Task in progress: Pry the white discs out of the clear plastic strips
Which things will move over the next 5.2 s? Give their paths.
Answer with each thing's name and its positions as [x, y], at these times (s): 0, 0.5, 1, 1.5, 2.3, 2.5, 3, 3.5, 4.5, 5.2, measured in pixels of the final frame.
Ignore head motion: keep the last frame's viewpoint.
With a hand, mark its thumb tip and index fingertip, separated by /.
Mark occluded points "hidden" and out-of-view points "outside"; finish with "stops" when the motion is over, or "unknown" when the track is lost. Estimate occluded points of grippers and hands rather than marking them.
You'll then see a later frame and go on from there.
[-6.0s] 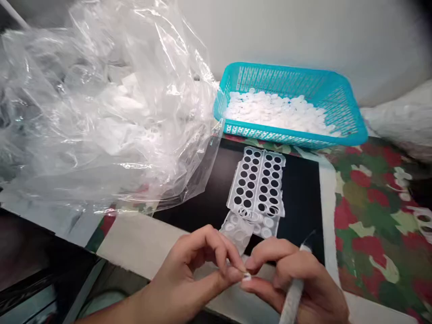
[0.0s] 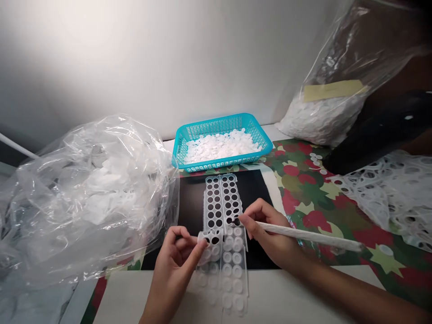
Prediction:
white-handled craft knife: [304, 236] [298, 234] [277, 264] [279, 274] [277, 298] [289, 279] [288, 283] [293, 260] [302, 258] [265, 211]
left hand: [202, 239]/[190, 241] [212, 254]/[213, 237] [215, 259]/[213, 230] [216, 262]/[215, 232] [216, 266]/[215, 231] [217, 267]/[215, 231] [217, 265]/[216, 231] [217, 265]/[215, 232] [212, 265]/[209, 233] [213, 260]/[207, 231]
right hand: [242, 218]/[248, 225] [234, 233]/[239, 238] [220, 265]/[217, 271] [220, 262]/[214, 266] [230, 262]/[215, 256] [243, 248]/[225, 237] [232, 262]/[219, 259] [228, 261]/[219, 263] [236, 245]/[228, 245] [236, 240]/[224, 236]

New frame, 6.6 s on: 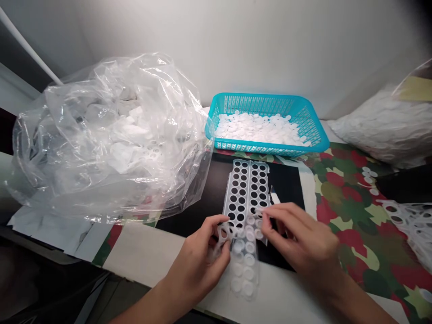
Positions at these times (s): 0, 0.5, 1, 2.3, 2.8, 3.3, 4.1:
translucent perforated plastic strip with white discs: [246, 219] [245, 219] [242, 229] [232, 240] [226, 244] [220, 243] [235, 219]
white-handled craft knife: [277, 202] [277, 202] [277, 202] [277, 202] hidden hidden [267, 305]
left hand: [225, 244]/[229, 222] [226, 239]/[225, 213] [222, 236]/[224, 213] [211, 261]/[217, 232] [232, 291]/[239, 267] [213, 275]/[229, 252] [207, 259]/[216, 237]
right hand: [271, 215]/[268, 215] [263, 228]/[259, 225] [262, 230]/[262, 234] unknown

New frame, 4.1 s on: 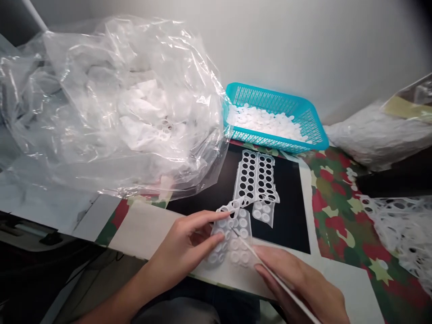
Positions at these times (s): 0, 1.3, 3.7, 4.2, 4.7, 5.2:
translucent perforated plastic strip with white discs: [250, 202] [250, 203] [249, 197] [248, 194] [248, 192] [247, 196]
white-handled craft knife: [273, 274] [261, 271] [240, 274] [253, 274] [265, 274] [258, 275]
left hand: [223, 236]/[230, 217] [220, 239]/[232, 217] [217, 258]/[227, 206] [215, 252]/[218, 198] [208, 238]/[218, 203] [194, 233]/[201, 226]
right hand: [262, 267]/[259, 255] [276, 287]/[255, 262] [245, 266]/[234, 260] unknown

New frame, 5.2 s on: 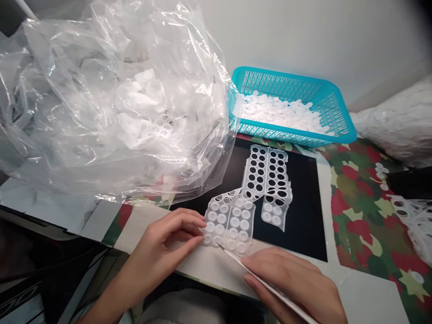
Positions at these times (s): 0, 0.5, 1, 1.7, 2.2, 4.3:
white-handled craft knife: [267, 283] [258, 280] [250, 282] [247, 276] [248, 276] hidden
left hand: [198, 236]/[205, 230] [192, 233]/[195, 225] [199, 232]/[199, 228] [203, 229]/[206, 229] [199, 227]/[204, 228] [218, 233]/[231, 216]
right hand: [253, 280]/[244, 272] [237, 266]/[231, 254] [236, 274]/[229, 275] [239, 274]/[229, 271] [238, 272]/[228, 263] unknown

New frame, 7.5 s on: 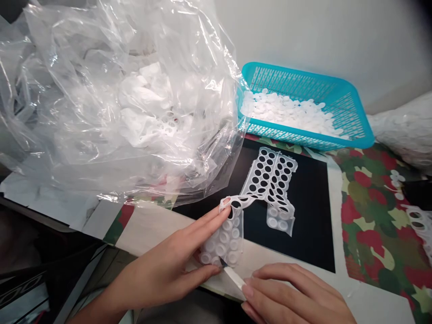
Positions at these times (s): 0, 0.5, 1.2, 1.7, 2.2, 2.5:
translucent perforated plastic strip with white discs: [257, 200] [257, 199] [250, 193] [251, 195] [249, 194] [247, 195]
white-handled craft knife: hidden hidden [268, 278] [263, 275] [265, 277] [273, 271]
left hand: [214, 266]/[229, 211] [213, 267]/[229, 213] [191, 219]/[197, 210] [199, 246]/[218, 236] [187, 259]/[216, 244] [183, 259]/[214, 245]

